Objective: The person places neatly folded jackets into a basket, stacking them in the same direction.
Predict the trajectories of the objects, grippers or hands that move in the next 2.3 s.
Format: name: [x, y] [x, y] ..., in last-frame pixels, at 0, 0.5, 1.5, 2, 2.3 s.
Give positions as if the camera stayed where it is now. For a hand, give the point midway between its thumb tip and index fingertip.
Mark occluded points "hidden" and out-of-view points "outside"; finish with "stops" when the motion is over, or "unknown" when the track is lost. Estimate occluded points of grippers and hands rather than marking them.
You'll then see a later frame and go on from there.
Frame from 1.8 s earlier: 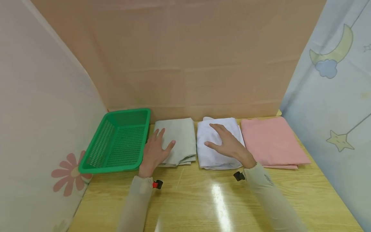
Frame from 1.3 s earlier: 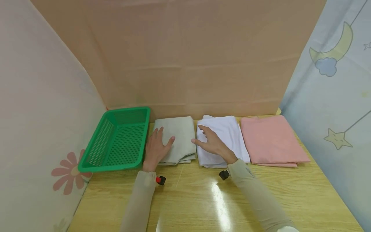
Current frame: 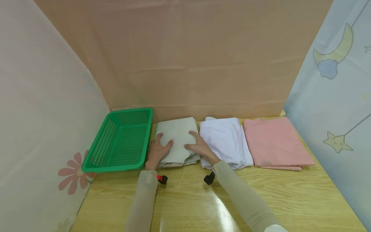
folded gray-beige jacket: [177, 141] [177, 141] [178, 136] [178, 130] [175, 127]
left hand: [169, 138] [168, 139] [168, 132] [166, 125] [162, 123]
right hand: [189, 139] [190, 139] [192, 132] [192, 125] [189, 122]

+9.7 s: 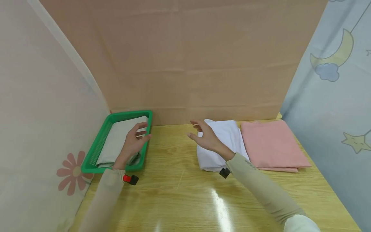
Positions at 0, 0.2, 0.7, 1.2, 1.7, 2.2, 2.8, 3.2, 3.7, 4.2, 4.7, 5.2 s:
left hand: [150, 130] [155, 130] [168, 131] [182, 132] [194, 136] [204, 141] [207, 144] [208, 143] [210, 143] [209, 145] [209, 144] [207, 142]
right hand: [192, 128] [200, 129] [213, 128] [222, 131] [230, 134] [235, 138] [237, 141] [236, 141] [234, 141] [234, 142] [232, 141] [232, 140]

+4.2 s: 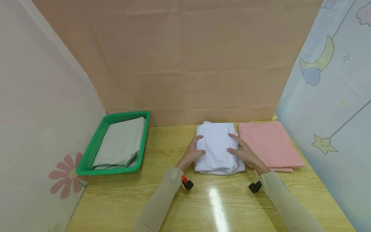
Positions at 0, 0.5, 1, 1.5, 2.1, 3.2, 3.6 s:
folded white jacket: [217, 148] [216, 148] [215, 146] [211, 144] [205, 141] [183, 135] [173, 135]
left hand: [207, 146] [207, 145] [205, 143] [202, 140] [196, 138] [172, 133] [161, 132]
right hand: [232, 143] [230, 142] [229, 140] [226, 138] [220, 135] [197, 129] [188, 127]

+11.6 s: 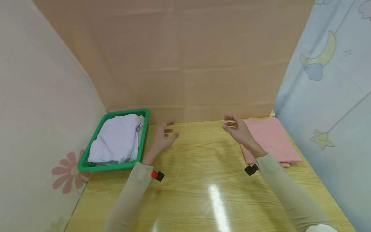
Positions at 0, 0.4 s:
left hand: [179, 128] [189, 129]
right hand: [227, 121] [235, 123]

